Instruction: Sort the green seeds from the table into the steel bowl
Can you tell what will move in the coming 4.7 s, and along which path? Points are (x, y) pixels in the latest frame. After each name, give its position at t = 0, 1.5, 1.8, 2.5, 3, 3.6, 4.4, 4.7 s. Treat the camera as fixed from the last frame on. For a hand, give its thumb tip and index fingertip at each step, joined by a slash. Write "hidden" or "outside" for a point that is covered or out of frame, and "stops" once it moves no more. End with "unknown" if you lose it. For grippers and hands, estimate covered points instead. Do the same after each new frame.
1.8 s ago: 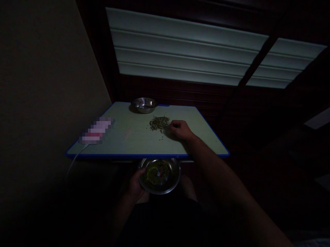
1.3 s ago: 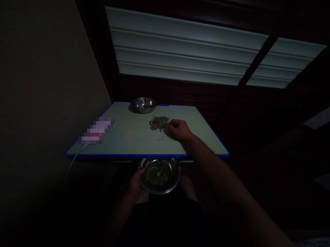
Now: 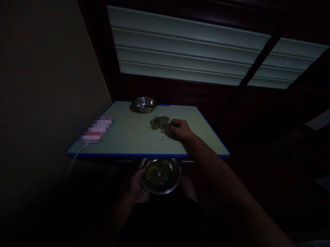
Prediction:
small clear plastic scraper: (167, 128) (165, 130) (165, 131) (164, 131) (161, 135) (156, 145) (155, 149) (155, 148)
right hand: (170, 127)/(168, 129) (170, 129)/(167, 130) (169, 130)/(167, 131) (169, 130)/(169, 132) (165, 135)/(167, 135) (160, 145)/(161, 146) (162, 149)/(161, 149) (163, 148)/(162, 146)

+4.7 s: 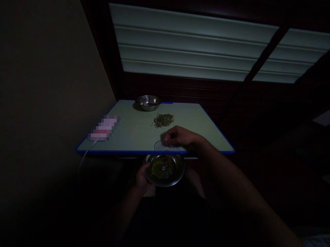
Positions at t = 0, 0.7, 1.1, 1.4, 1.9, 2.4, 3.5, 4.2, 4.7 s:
small clear plastic scraper: (160, 145) (180, 121) (166, 133) (169, 134) (178, 131) (182, 123) (171, 125) (182, 134) (171, 135)
right hand: (168, 145)/(167, 144) (185, 119)/(186, 121) (169, 130)/(171, 131) (170, 129)/(172, 133) (179, 129)/(181, 133) (188, 121)/(188, 122) (175, 126)/(176, 126) (183, 132)/(187, 133) (173, 133)/(177, 136)

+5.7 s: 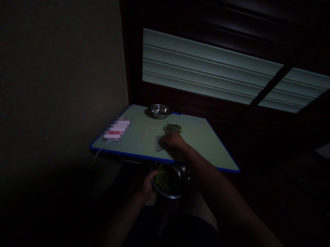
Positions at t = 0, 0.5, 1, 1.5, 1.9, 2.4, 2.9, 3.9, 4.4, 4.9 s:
small clear plastic scraper: (159, 143) (149, 140) (147, 139) (154, 134) (179, 129) (184, 131) (183, 132) stops
right hand: (162, 143)/(165, 147) (153, 141)/(156, 142) (151, 134)/(151, 140) (160, 128)/(162, 130) (180, 128)/(182, 125) (188, 131)/(188, 131) (186, 134)/(186, 134) (185, 133)/(183, 133) stops

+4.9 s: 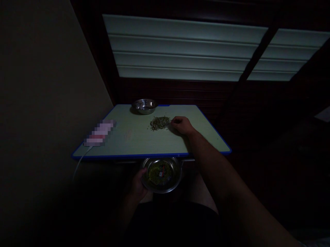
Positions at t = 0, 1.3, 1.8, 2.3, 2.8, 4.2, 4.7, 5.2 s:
small clear plastic scraper: (168, 124) (168, 125) (168, 125) (169, 126) (169, 126) (167, 125) (166, 126) (164, 130)
right hand: (172, 124)/(171, 125) (171, 126)/(171, 126) (172, 124)/(173, 125) (172, 126)/(172, 127) (172, 125)/(172, 127) (169, 127)/(170, 127) (168, 127)/(168, 127) (166, 130)/(167, 129)

